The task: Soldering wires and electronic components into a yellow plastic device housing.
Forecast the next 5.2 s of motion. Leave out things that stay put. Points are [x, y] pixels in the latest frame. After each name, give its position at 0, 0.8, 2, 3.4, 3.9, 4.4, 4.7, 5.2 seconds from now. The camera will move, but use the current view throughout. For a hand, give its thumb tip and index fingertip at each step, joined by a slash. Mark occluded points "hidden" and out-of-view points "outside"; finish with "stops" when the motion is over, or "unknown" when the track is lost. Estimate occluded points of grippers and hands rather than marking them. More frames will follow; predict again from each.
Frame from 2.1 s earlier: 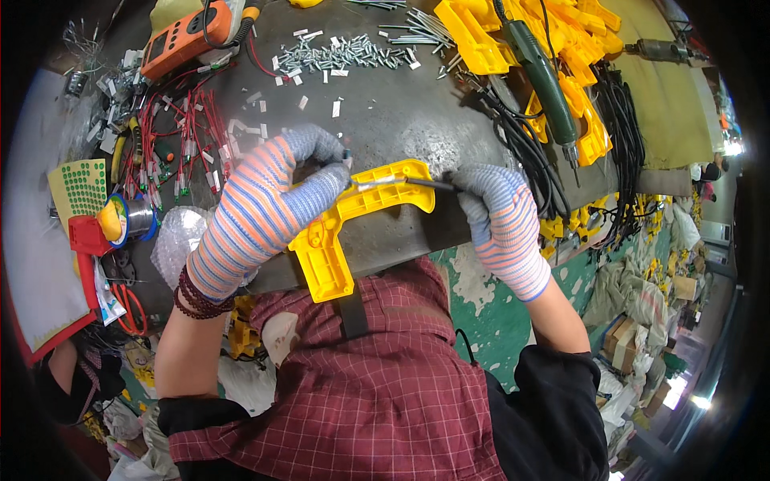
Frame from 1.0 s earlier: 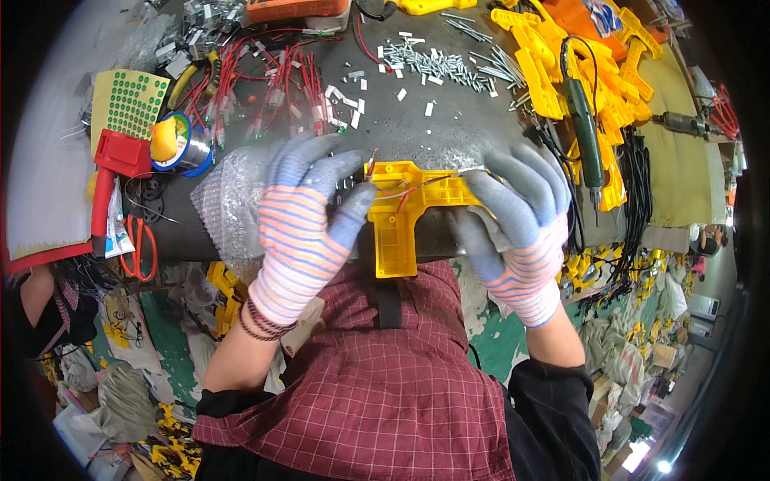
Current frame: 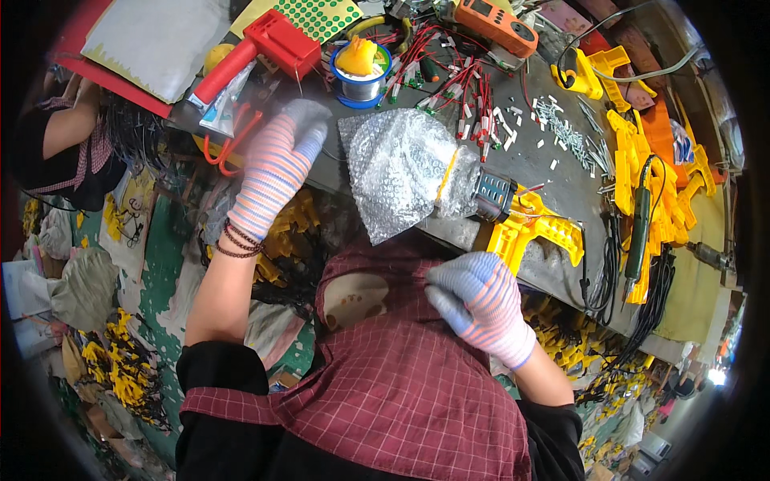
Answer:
black and orange soldering iron: [552, 57] [552, 57] [552, 57] [661, 229] [649, 225] stops
strand of solder wire: [300, 96] [447, 249] hidden [347, 138] [331, 152] stops
left hand: [316, 125]/[312, 107] [375, 193]/[400, 153] [207, 71]/[198, 59] [495, 221]/[495, 210] [499, 223]/[507, 204] [501, 226]/[510, 199] [503, 225]/[515, 197] [511, 220]/[522, 195]
right hand: [432, 297]/[436, 278] [449, 268]/[456, 238] [462, 107]/[465, 96] [679, 250]/[690, 232] [671, 246]/[685, 228] stops

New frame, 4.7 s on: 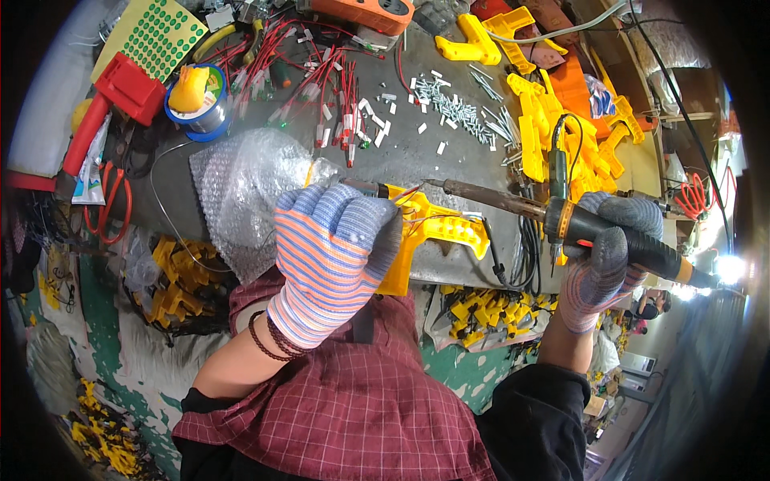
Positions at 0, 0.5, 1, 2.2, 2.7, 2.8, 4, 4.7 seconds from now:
black and orange soldering iron: [562, 221] [564, 220] [592, 226] [582, 245] [583, 247] [583, 246] [529, 260] [529, 260]
strand of solder wire: [166, 221] [167, 220] [169, 215] [218, 227] [216, 226] [212, 229] [192, 225] [195, 228]
left hand: [381, 238]/[384, 209] [388, 232]/[392, 206] [391, 238]/[392, 220] [437, 272]/[439, 259] [436, 264]/[438, 258] [435, 264]/[437, 258] [400, 249]/[406, 241] [407, 248]/[412, 238]
right hand: [598, 236]/[614, 208] [598, 236]/[617, 208] [632, 240]/[629, 216] [617, 231]/[610, 227] [615, 233]/[611, 229] [615, 234]/[610, 230] [544, 274]/[573, 252] [545, 273]/[575, 253]

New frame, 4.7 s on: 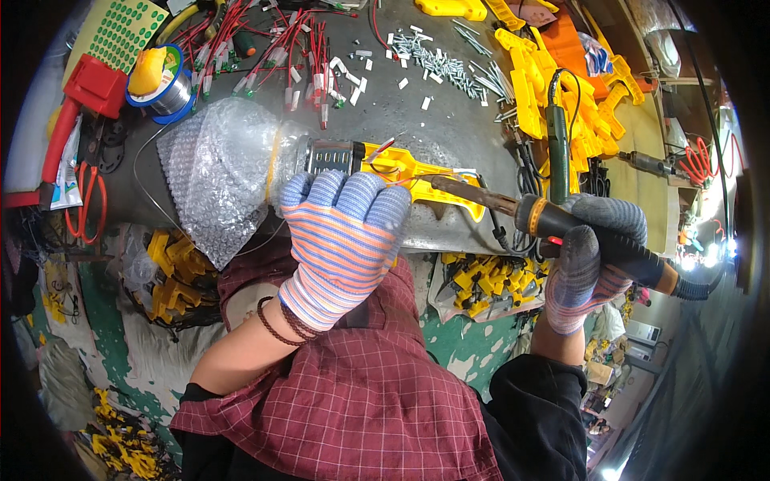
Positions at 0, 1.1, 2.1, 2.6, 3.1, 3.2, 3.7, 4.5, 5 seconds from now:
yellow device housing with bubble-wrapped head: [383, 166] [383, 166] [432, 177] [358, 178] [359, 168] [362, 167] [380, 191] [396, 181] [393, 180]
black and orange soldering iron: [535, 216] [623, 201] outside stops
strand of solder wire: [159, 210] [133, 197] [128, 169] stops
left hand: [394, 213]/[397, 200] [348, 276]/[349, 268] [392, 185]/[404, 155] [378, 185]/[392, 148] [396, 200]/[398, 159] [398, 198]/[399, 156] [374, 187]/[387, 171] [386, 197]/[391, 183] [381, 199]/[391, 186]
right hand: [555, 233]/[586, 210] [660, 218]/[656, 189] [481, 193]/[491, 179] [426, 179]/[429, 162] [400, 173]/[414, 165] [400, 174]/[415, 166] [444, 193]/[443, 170] [432, 198]/[430, 179] [434, 201]/[441, 186]

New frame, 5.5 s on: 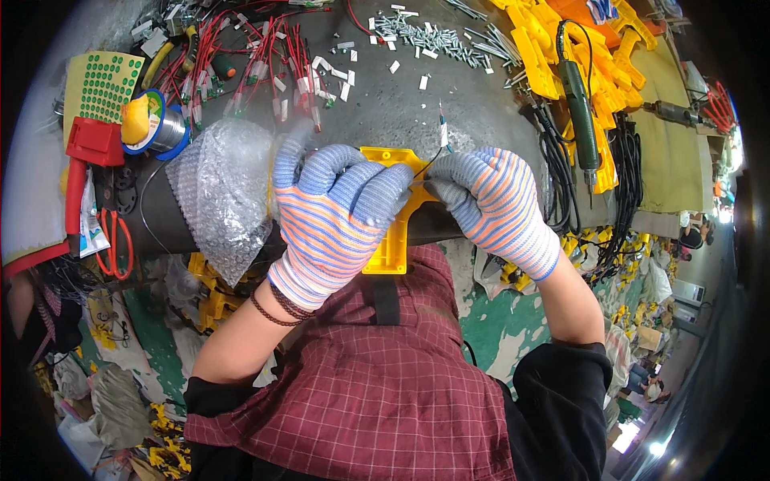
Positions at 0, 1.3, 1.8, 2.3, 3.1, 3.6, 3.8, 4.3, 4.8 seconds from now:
yellow device housing with bubble-wrapped head: [391, 174] [380, 171] [396, 182] [398, 172] [393, 159] [405, 171] stops
black power cord: hidden [505, 185] hidden hidden hidden [534, 216] stops
left hand: [393, 198]/[395, 182] [327, 162]/[317, 90] [371, 176]/[367, 146] [373, 169]/[366, 137] unknown
right hand: [434, 187]/[439, 177] [508, 200]/[520, 154] [430, 173]/[412, 125] [421, 159]/[412, 118] [462, 197]/[472, 163] [554, 291]/[662, 176] [579, 251]/[606, 159] [572, 288]/[535, 264] [471, 343]/[454, 326]

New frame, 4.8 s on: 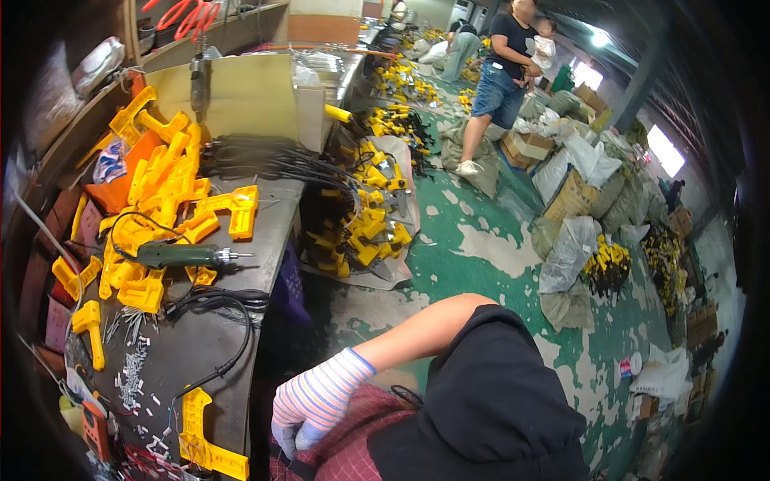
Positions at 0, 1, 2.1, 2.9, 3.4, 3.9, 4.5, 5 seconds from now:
yellow device housing with bubble-wrapped head: [196, 447] [196, 447] [204, 449] [206, 456] [210, 459] [208, 462] [211, 457] [211, 455]
left hand: outside outside [231, 480]/[185, 463] [225, 480]/[189, 473] outside/[193, 474] outside/[189, 479] outside/[195, 474] outside/[195, 473]
right hand: [308, 451]/[297, 453] [278, 439]/[264, 438] [249, 395]/[253, 400] [232, 429]/[238, 436] [231, 430]/[237, 438] [238, 438]/[242, 445] [231, 459]/[224, 457] [234, 461]/[223, 452]

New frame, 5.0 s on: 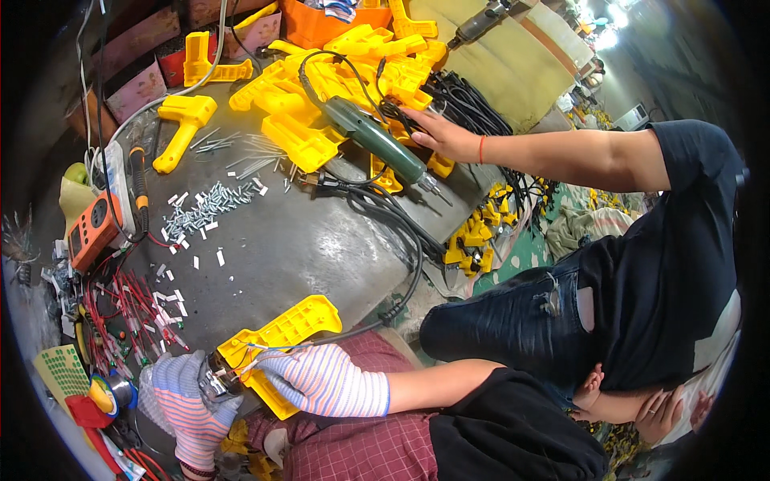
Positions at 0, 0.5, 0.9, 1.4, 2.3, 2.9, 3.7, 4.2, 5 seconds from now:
right hand: [272, 380]/[261, 361] [272, 381]/[261, 361] [270, 379]/[262, 361] [266, 377]/[259, 363] [262, 379]/[256, 364] [252, 376]/[249, 373] [265, 384]/[256, 373] [292, 364]/[270, 350] [298, 371]/[271, 358]

